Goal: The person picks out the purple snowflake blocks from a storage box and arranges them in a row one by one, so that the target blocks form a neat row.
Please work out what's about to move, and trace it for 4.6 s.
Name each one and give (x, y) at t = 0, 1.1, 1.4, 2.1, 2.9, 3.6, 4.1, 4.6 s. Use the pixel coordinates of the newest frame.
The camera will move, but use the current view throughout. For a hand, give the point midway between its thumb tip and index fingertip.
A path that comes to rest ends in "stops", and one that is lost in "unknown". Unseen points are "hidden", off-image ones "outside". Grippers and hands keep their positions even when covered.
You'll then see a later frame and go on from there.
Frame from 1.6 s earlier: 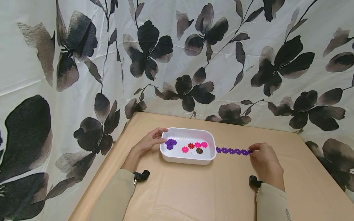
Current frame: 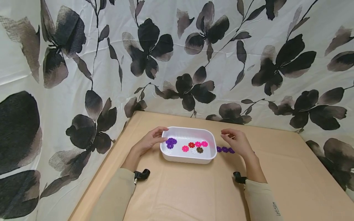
purple snowflake block: (174, 142) (174, 142) (174, 142) (174, 142) (173, 141) (187, 134) (235, 128) (255, 142)
right hand: (221, 134) (212, 140) (210, 139) (188, 140) (170, 143) (184, 136) (234, 128) (254, 141)

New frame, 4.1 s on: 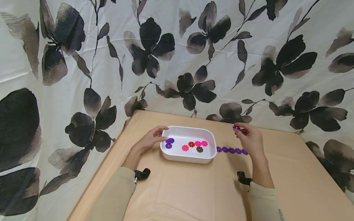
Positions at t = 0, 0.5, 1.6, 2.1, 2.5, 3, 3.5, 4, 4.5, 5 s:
purple snowflake block: (236, 128) (256, 141) (259, 153) stops
purple snowflake block: (168, 141) (168, 141) (168, 141) (168, 141) (168, 141) (168, 141) (168, 141) (172, 143) (175, 143) (189, 137)
right hand: (235, 127) (255, 140) (258, 149) (229, 125) (194, 134) (175, 139) (168, 143) (171, 145) (172, 146) (184, 139)

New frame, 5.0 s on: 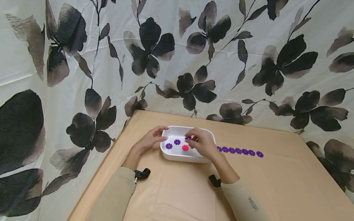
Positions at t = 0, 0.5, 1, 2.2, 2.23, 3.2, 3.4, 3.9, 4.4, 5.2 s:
purple snowflake block: (189, 138) (225, 126) (253, 132) (266, 153) (266, 153) (266, 156) stops
right hand: (184, 139) (224, 125) (255, 130) (269, 152) (269, 152) (216, 128) (197, 133) (175, 139) (173, 146) (175, 148)

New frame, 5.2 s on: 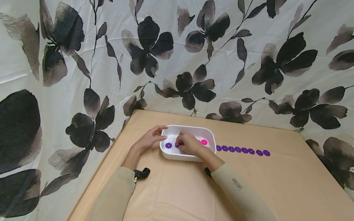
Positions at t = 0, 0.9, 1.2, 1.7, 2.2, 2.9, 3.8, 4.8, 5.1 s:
purple snowflake block: (180, 143) (192, 134) (203, 129) (236, 123) (261, 128) (270, 138) (273, 150) (274, 155) (274, 157)
right hand: (176, 147) (190, 135) (203, 130) (237, 123) (263, 127) (271, 137) (276, 150) (258, 131) (233, 127)

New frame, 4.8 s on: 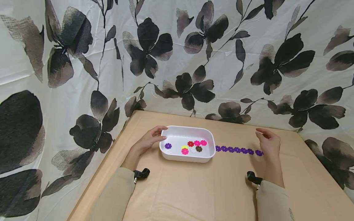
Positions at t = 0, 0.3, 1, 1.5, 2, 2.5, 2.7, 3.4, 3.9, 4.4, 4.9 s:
purple snowflake block: (168, 146) (168, 146) (168, 146) (168, 146) (168, 146) (172, 145) (175, 146) (179, 140) (198, 135) (228, 123) (245, 125)
right hand: (257, 131) (232, 127) (188, 138) (179, 141) (176, 142) (171, 149) (173, 148) (176, 141) (196, 136) (227, 123) (245, 125)

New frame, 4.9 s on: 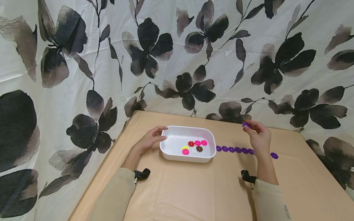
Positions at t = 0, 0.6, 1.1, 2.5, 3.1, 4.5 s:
purple snowflake block: (246, 125) (247, 127) (240, 129) (258, 142) (278, 152) hidden
right hand: (246, 124) (247, 125) (242, 127) (260, 141) (280, 151) (276, 142)

